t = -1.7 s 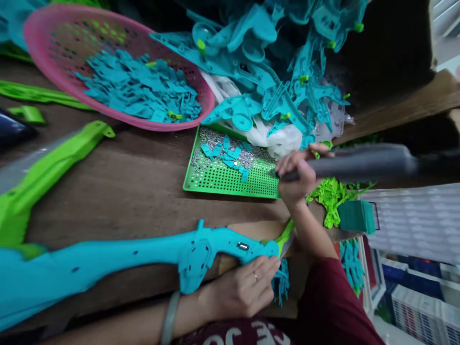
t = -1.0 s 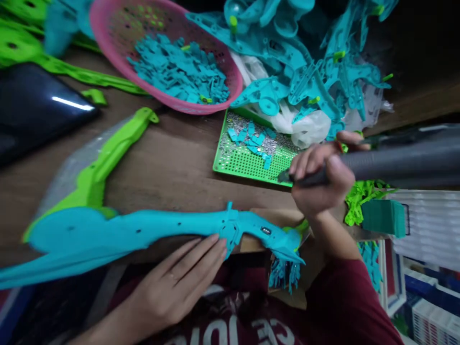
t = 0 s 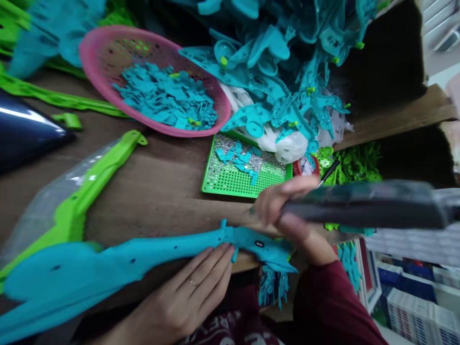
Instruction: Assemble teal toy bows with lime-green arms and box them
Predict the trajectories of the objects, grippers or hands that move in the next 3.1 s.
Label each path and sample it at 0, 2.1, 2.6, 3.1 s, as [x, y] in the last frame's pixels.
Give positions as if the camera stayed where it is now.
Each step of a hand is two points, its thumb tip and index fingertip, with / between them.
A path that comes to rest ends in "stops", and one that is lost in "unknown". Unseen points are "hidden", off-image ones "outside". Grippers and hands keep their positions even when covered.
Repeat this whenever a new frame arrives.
grey electric screwdriver: [359, 206] [397, 209] [330, 149] [323, 148]
left hand: [216, 292]/[233, 267] [222, 274]/[235, 247] [256, 170]/[258, 175] [267, 224]/[258, 227]
right hand: [261, 209]/[265, 185] [321, 206]/[330, 190] [304, 151]/[301, 148] [300, 150]/[294, 145]

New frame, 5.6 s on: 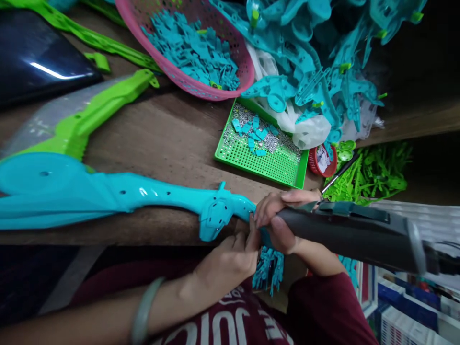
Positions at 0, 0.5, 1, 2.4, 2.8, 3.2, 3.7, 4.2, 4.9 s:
grey electric screwdriver: [349, 233] [352, 172] [353, 137] [351, 264] [399, 195] [352, 142] [395, 257] [399, 227] [353, 144]
left hand: [245, 244]/[255, 229] [244, 243]/[257, 236] [271, 250]/[280, 238] [270, 259]/[273, 259] [272, 260]/[273, 253] [274, 257]/[275, 250] [274, 254]/[277, 250] [274, 255]/[275, 251] [273, 254]/[272, 252]

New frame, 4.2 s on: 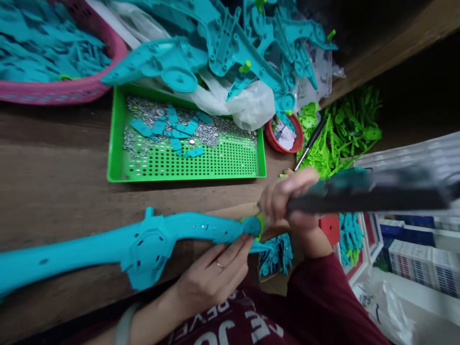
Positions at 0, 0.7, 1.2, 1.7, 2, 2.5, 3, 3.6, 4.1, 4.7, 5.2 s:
teal toy bow with lime-green arms: [147, 250] [146, 248] [148, 246] [147, 246] [146, 245] [139, 264] [111, 279] [155, 251] [155, 251] [147, 259] [154, 238]
grey electric screwdriver: [367, 195] [308, 104] [329, 167] [380, 319] [425, 258] [349, 128] [349, 128] [302, 74] [321, 106] [293, 105] [341, 116]
left hand: [244, 265]/[250, 256] [243, 263]/[248, 256] [239, 260]/[252, 254] [241, 258]/[251, 253] [251, 241]/[264, 219] [235, 294]/[238, 291] [244, 281]/[242, 291] [239, 242]/[237, 232] [232, 134]/[232, 142] [241, 286]/[248, 265] [238, 247]/[251, 233]
right hand: [287, 188]/[280, 158] [257, 101]/[259, 92] unknown

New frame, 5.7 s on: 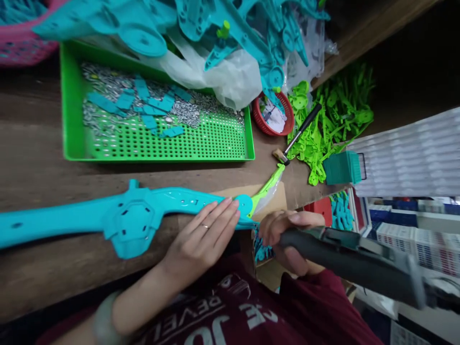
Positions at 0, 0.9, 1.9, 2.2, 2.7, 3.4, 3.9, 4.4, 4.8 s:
teal toy bow with lime-green arms: [134, 220] [125, 228] [125, 228] [125, 228] [125, 228] [158, 232] [169, 251] [127, 289] [113, 289]
grey electric screwdriver: [352, 262] [348, 109] [302, 86] [306, 88] [302, 88] [277, 65] [326, 114] stops
left hand: [227, 228]/[244, 214] [242, 167]/[240, 169] [213, 128]/[205, 135] [158, 118]/[154, 120] [160, 106]/[157, 97] [190, 280]/[195, 259] outside outside outside
right hand: [280, 250]/[284, 219] [393, 101]/[337, 45] [285, 67]/[276, 46] [290, 66]/[280, 54] [271, 85]/[280, 60] [197, 76]/[223, 43] outside/[64, 269] [115, 342]/[58, 308] outside/[39, 323]

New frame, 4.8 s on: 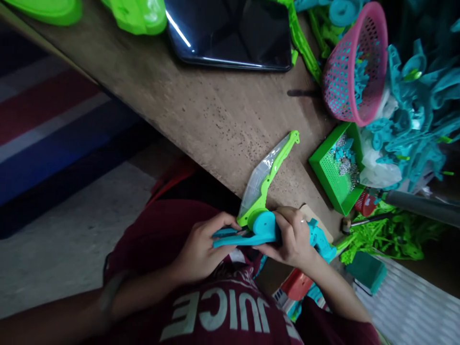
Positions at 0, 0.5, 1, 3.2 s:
teal toy bow with lime-green arms: [310, 233] [315, 238] [314, 262] hidden
left hand: [235, 239]/[235, 235] [253, 243]/[250, 237] [264, 251]/[257, 231] unknown
right hand: [254, 248]/[267, 214] [254, 244]/[267, 215] [276, 211]/[263, 193] [345, 184]/[349, 189]

